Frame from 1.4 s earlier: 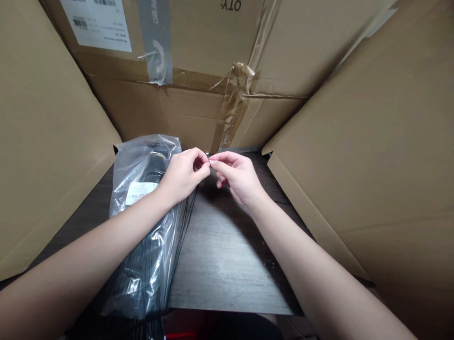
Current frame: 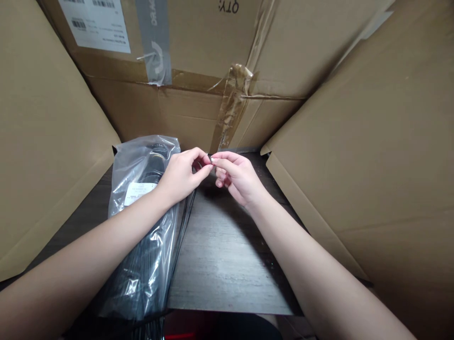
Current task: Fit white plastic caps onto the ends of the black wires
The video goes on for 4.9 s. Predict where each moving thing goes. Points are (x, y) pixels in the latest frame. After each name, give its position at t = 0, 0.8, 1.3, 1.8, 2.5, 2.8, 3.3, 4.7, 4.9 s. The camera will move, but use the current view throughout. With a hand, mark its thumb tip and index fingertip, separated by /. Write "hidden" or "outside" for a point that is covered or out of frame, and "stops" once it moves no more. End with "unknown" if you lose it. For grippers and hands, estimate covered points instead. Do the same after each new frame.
thin black wire: (182, 233) (183, 234) (183, 234) (183, 234) (183, 234) (183, 234) (183, 234) (197, 233) (196, 233)
right hand: (211, 160)/(214, 159) (209, 158)/(209, 158) (206, 163)/(207, 161) (207, 161)/(209, 162) (206, 161)/(209, 163) (204, 161)/(208, 164) (206, 159)/(211, 163) (205, 166)/(212, 166) (201, 166)/(209, 166)

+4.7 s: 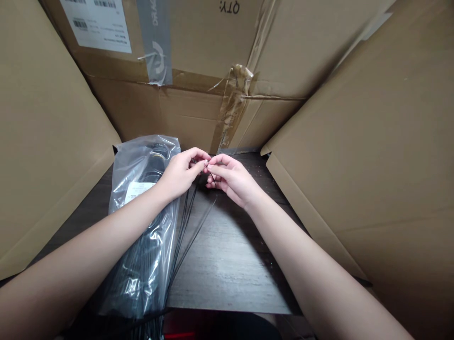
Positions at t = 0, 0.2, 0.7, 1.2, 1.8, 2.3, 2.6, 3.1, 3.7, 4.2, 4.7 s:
thin black wire: (196, 232) (196, 232) (190, 234) (192, 234) (189, 233) (184, 234) (183, 234) (182, 235) (184, 235) stops
left hand: (208, 163)/(211, 162) (207, 163)/(209, 163) (209, 164)/(210, 163) (209, 165)/(210, 166) (210, 165)/(210, 165) (210, 164)/(210, 164) (210, 167)/(211, 164) (212, 171)/(211, 168) (211, 172)/(214, 172) (213, 173)/(216, 171) (212, 171)/(216, 168)
right hand: (205, 166)/(212, 166) (201, 166)/(209, 166) (206, 168)/(209, 170) (208, 167)/(211, 170) (206, 165)/(211, 168) (203, 166)/(209, 169) (205, 165)/(210, 169) (205, 171)/(210, 173) (207, 175)/(214, 176) stops

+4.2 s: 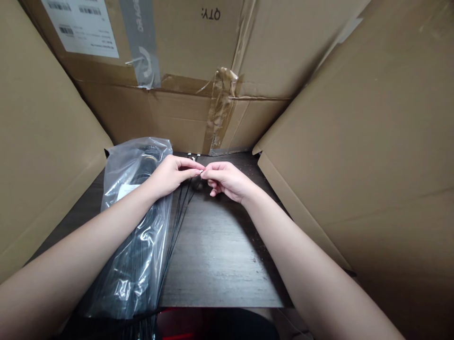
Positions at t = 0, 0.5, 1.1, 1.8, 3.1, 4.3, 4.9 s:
left hand: (204, 173)/(207, 171) (203, 172)/(207, 169) (203, 169)/(206, 167) (204, 168)/(206, 166) (204, 168)/(206, 164) (206, 164)/(198, 170) (207, 169)/(201, 173)
right hand: (199, 177)/(207, 177) (199, 175)/(207, 175) (196, 170)/(203, 173) (195, 172)/(199, 175) (196, 170)/(198, 173) (199, 162)/(203, 166) (201, 162)/(206, 165)

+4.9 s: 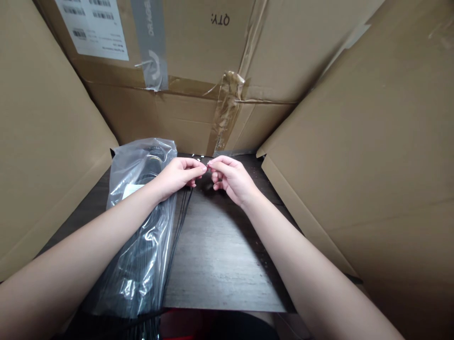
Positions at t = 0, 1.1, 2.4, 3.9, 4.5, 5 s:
left hand: (212, 171)/(206, 174) (204, 171)/(200, 174) (202, 164)/(202, 168) (199, 167)/(201, 171) (203, 165)/(204, 166) (209, 170)/(205, 170)

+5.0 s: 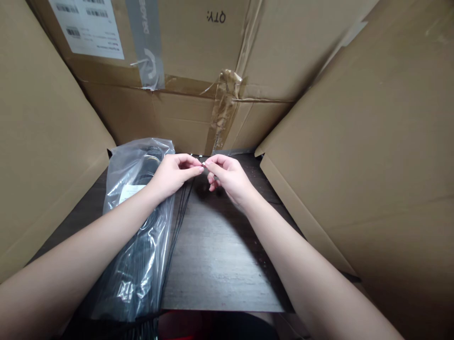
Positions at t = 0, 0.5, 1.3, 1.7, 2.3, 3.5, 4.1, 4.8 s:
right hand: (199, 160)/(206, 167) (199, 162)/(204, 168) (199, 164)/(204, 169) (198, 165)/(204, 170) (199, 163)/(204, 168) (200, 164)/(205, 169) (199, 162)/(203, 167) (208, 155)/(209, 157)

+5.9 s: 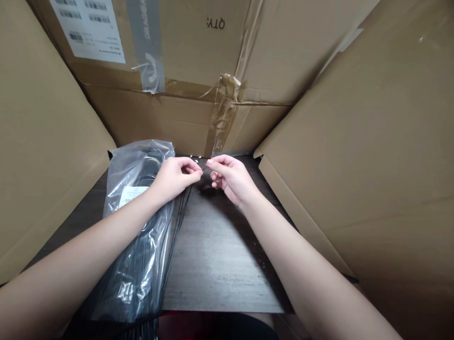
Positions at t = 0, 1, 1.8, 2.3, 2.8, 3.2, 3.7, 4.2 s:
thin black wire: (176, 236) (176, 236) (187, 235) (190, 235) (177, 236) stops
left hand: (202, 174)/(201, 176) (206, 174)/(204, 171) (216, 186)/(205, 178) (216, 190)/(206, 184) (203, 169)/(200, 170) (206, 171)/(203, 175) (204, 172)/(200, 175) (198, 172)/(198, 175)
right hand: (204, 161)/(213, 164) (207, 157)/(211, 160) (213, 155)/(220, 156) (213, 156)/(221, 156) (205, 162)/(208, 159) (201, 166)/(200, 162) (198, 164)/(203, 169) (195, 165)/(201, 170)

